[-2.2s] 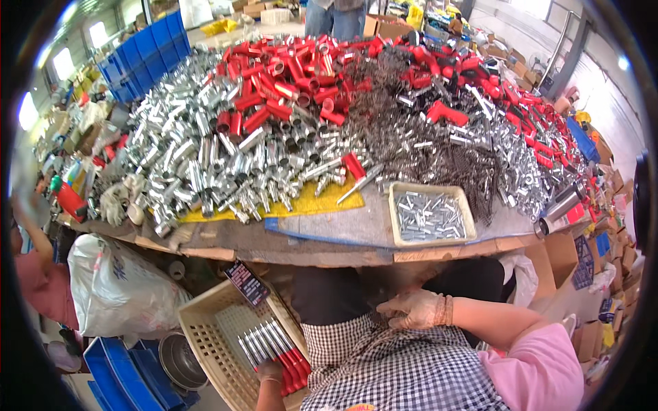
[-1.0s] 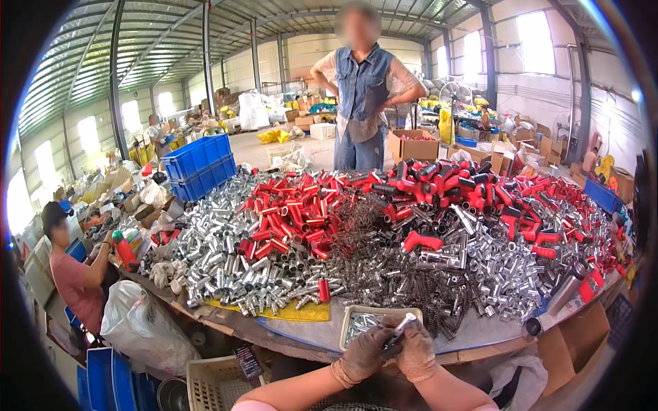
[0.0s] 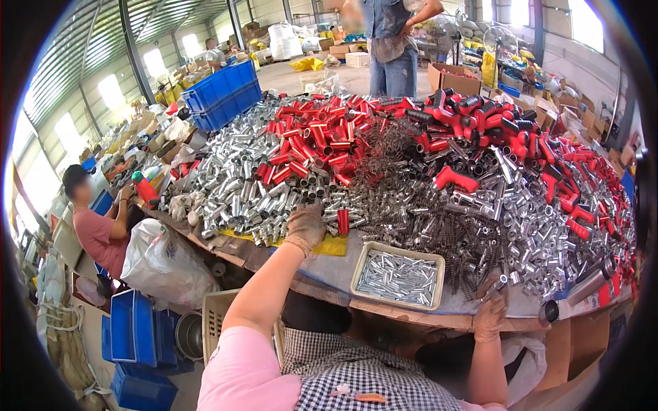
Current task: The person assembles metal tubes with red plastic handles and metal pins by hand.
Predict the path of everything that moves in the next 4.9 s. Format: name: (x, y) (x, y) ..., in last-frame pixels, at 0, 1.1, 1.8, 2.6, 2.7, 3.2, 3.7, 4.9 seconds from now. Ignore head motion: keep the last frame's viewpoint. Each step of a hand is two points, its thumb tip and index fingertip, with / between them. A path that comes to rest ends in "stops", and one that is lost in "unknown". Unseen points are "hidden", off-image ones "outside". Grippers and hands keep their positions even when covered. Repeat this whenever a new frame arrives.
long steel inner tube: (498, 286) (422, 304) (427, 322) (511, 291) (497, 292) (491, 317) (462, 328) (449, 324)
steel outer barrel: hidden (307, 188) (416, 307) (512, 278) (496, 269) (476, 299) (437, 312) (423, 306)
small steel plunger: hidden hidden hidden hidden hidden hidden (394, 214) (400, 293)
left hand: (321, 221)/(315, 211) (313, 191)/(305, 192) (424, 318)/(425, 310) (438, 295)/(437, 282) (443, 287)/(440, 271) (387, 230)/(363, 223) (387, 227)/(397, 219) (401, 307)/(410, 287)
right hand: (487, 291)/(487, 284) (413, 315)/(415, 297) (405, 331)/(435, 286) (503, 293)/(515, 275) (493, 295)/(496, 282) (486, 324)/(493, 303) (455, 334)/(459, 312) (441, 327)/(446, 311)

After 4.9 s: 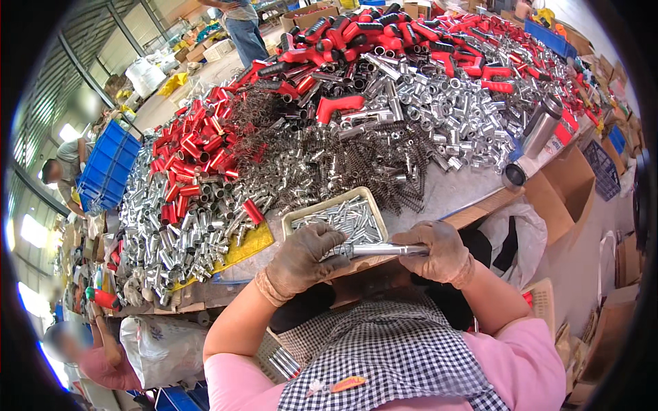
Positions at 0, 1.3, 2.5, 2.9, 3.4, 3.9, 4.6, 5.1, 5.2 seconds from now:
long steel inner tube: (411, 251) (444, 224) (382, 287) (394, 290) (423, 261) (412, 269) (388, 291) stops
steel outer barrel: (372, 250) (424, 211) (346, 288) (368, 291) (392, 255) (378, 266) (368, 292) (373, 288) (373, 286)
coil spring: hidden (350, 123) (310, 288) hidden hidden hidden hidden hidden hidden
small steel pin: hidden hidden hidden hidden (357, 204) (359, 242) (358, 285) hidden hidden
left hand: (349, 263)/(346, 239) (352, 133)/(350, 120) (314, 269)/(328, 282) (362, 272)/(365, 265) (355, 207)/(355, 203) (359, 243)/(359, 235) (363, 288)/(358, 283) (363, 296)/(356, 293) (361, 303)/(356, 298)
right hand: (405, 258)/(400, 240) (437, 228)/(434, 216) (377, 304)/(371, 270) (380, 305)/(373, 282) (413, 272)/(413, 254) (401, 283)/(400, 259) (389, 306)/(385, 270) stops

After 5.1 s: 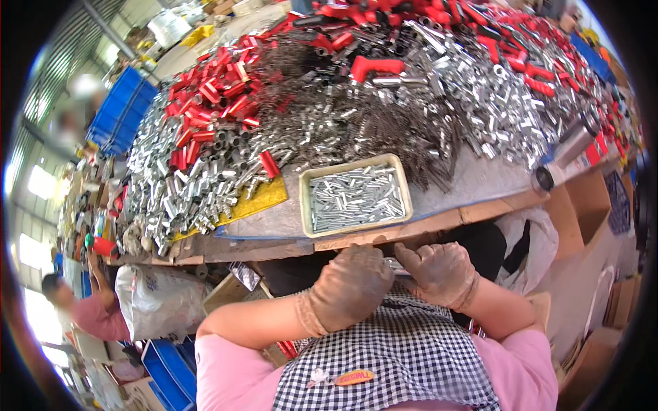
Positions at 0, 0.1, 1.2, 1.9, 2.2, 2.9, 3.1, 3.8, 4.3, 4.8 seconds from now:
long steel inner tube: (401, 269) (402, 268) (417, 251) (405, 241) (389, 247) (393, 261) hidden hidden hidden hidden
steel outer barrel: (389, 266) (388, 264) (385, 229) (374, 215) (357, 224) (370, 272) (374, 288) hidden hidden hidden
red metal sleeve: hidden hidden hidden (229, 120) (312, 217) (373, 225) (362, 224) (375, 244) (382, 240) (350, 234)
steel collar nut: hidden hidden hidden hidden hidden hidden hidden (485, 157) (405, 232) hidden
left hand: (376, 274)/(370, 269) (372, 280)/(367, 274) (243, 130)/(225, 118) (229, 121)/(224, 121) (330, 232)/(340, 207) (383, 258)/(404, 242) (370, 249)/(384, 243) (385, 268)/(383, 247) (378, 255)/(375, 237) (364, 248)/(359, 230)
right hand: (404, 281)/(403, 248) (402, 282)/(401, 250) (415, 269)/(406, 235) (401, 264)/(395, 236) (392, 264)/(379, 239) (388, 281)/(380, 233) (406, 280)/(399, 260) (479, 167)/(481, 163) (408, 236)/(396, 221) (366, 230)/(344, 197)

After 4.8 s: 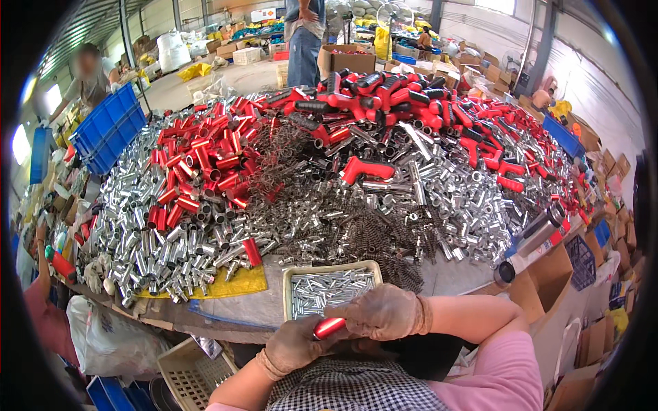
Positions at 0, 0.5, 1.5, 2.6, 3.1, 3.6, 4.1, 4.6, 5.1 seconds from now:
red pistol-grip handle: (366, 170) (355, 172) (410, 363) (408, 366) (405, 346) (365, 353) (304, 386) (268, 403) (258, 399)
steel outer barrel: hidden hidden (336, 369) (310, 342) (332, 367) (271, 313) (193, 343) (277, 372) (278, 363)
red metal sleeve: (329, 328) (321, 310) (360, 368) (366, 354) (356, 365) (317, 337) (259, 380) hidden hidden
left hand: (343, 341)/(337, 323) (331, 330)/(332, 316) (351, 388)/(354, 371) (346, 360)/(334, 347) (337, 377)/(332, 370) (236, 313)/(239, 302) (192, 362)/(200, 371) (274, 400)/(294, 395) (287, 365)/(297, 349)
right hand: (350, 330)/(330, 298) (350, 195)/(351, 154) (409, 368)/(392, 358) (399, 378)/(386, 370) (390, 363)/(377, 352) (349, 356)/(341, 335) (295, 396)/(269, 356) (250, 227)/(249, 221) (265, 238)/(268, 231)

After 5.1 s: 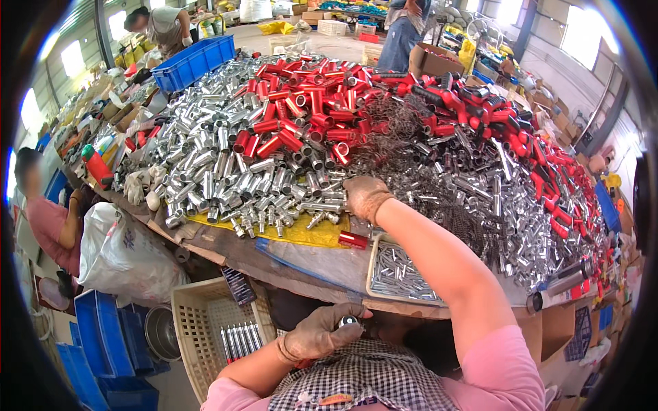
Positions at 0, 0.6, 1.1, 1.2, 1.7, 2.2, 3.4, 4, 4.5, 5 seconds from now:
steel outer barrel: (347, 327) (330, 310) (323, 306) (329, 306) (344, 307) hidden hidden hidden hidden hidden
stepped steel nozzle: (347, 193) (340, 217) (329, 295) (336, 296) (354, 296) hidden (428, 340) (426, 339) (407, 353) (387, 367)
steel end cap sleeve: hidden hidden hidden (290, 188) (329, 199) (402, 342) (411, 344) (409, 343) (412, 355) (384, 365)
left hand: (360, 330)/(368, 316) (344, 313)/(345, 291) (337, 312)/(341, 286) (342, 312)/(345, 289) (360, 311)/(365, 297) (403, 357)/(404, 333) (408, 362)/(402, 345) (409, 362)/(402, 346) (413, 372)/(425, 352) (381, 365)/(391, 343)
right hand: (351, 200)/(354, 194) (344, 230)/(334, 222) (321, 266)/(292, 232) (296, 217)/(289, 184) (334, 204)/(323, 196) (405, 354)/(403, 335) (419, 361)/(419, 330) (422, 353)/(420, 330) (424, 368)/(412, 340) (378, 386)/(362, 356)

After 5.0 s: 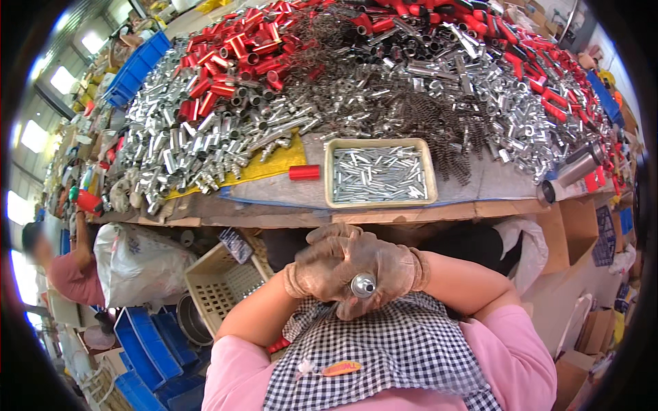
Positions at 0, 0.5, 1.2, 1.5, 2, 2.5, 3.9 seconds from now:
red pistol-grip handle: hidden hidden (443, 270) (423, 269) (408, 269) (404, 271) (401, 269)
steel outer barrel: hidden hidden (382, 245) hidden hidden hidden (327, 262)
red metal sleeve: hidden hidden (411, 253) hidden hidden hidden (364, 262)
stepped steel nozzle: (366, 287) (369, 252) hidden hidden hidden hidden (293, 258)
steel end cap sleeve: (363, 286) (364, 253) hidden hidden hidden hidden (303, 260)
left hand: (369, 286)/(374, 259) (378, 264)/(367, 231) (389, 248)/(402, 248) (407, 271)/(413, 263) (395, 270)/(401, 257) (395, 270)/(402, 256) (280, 241)/(293, 251)
right hand: (344, 311)/(324, 277) (330, 264)/(327, 251) (434, 268)/(428, 267) (413, 261)/(411, 259) (398, 257)/(396, 255) (393, 253)/(394, 248) (397, 274)/(377, 257)

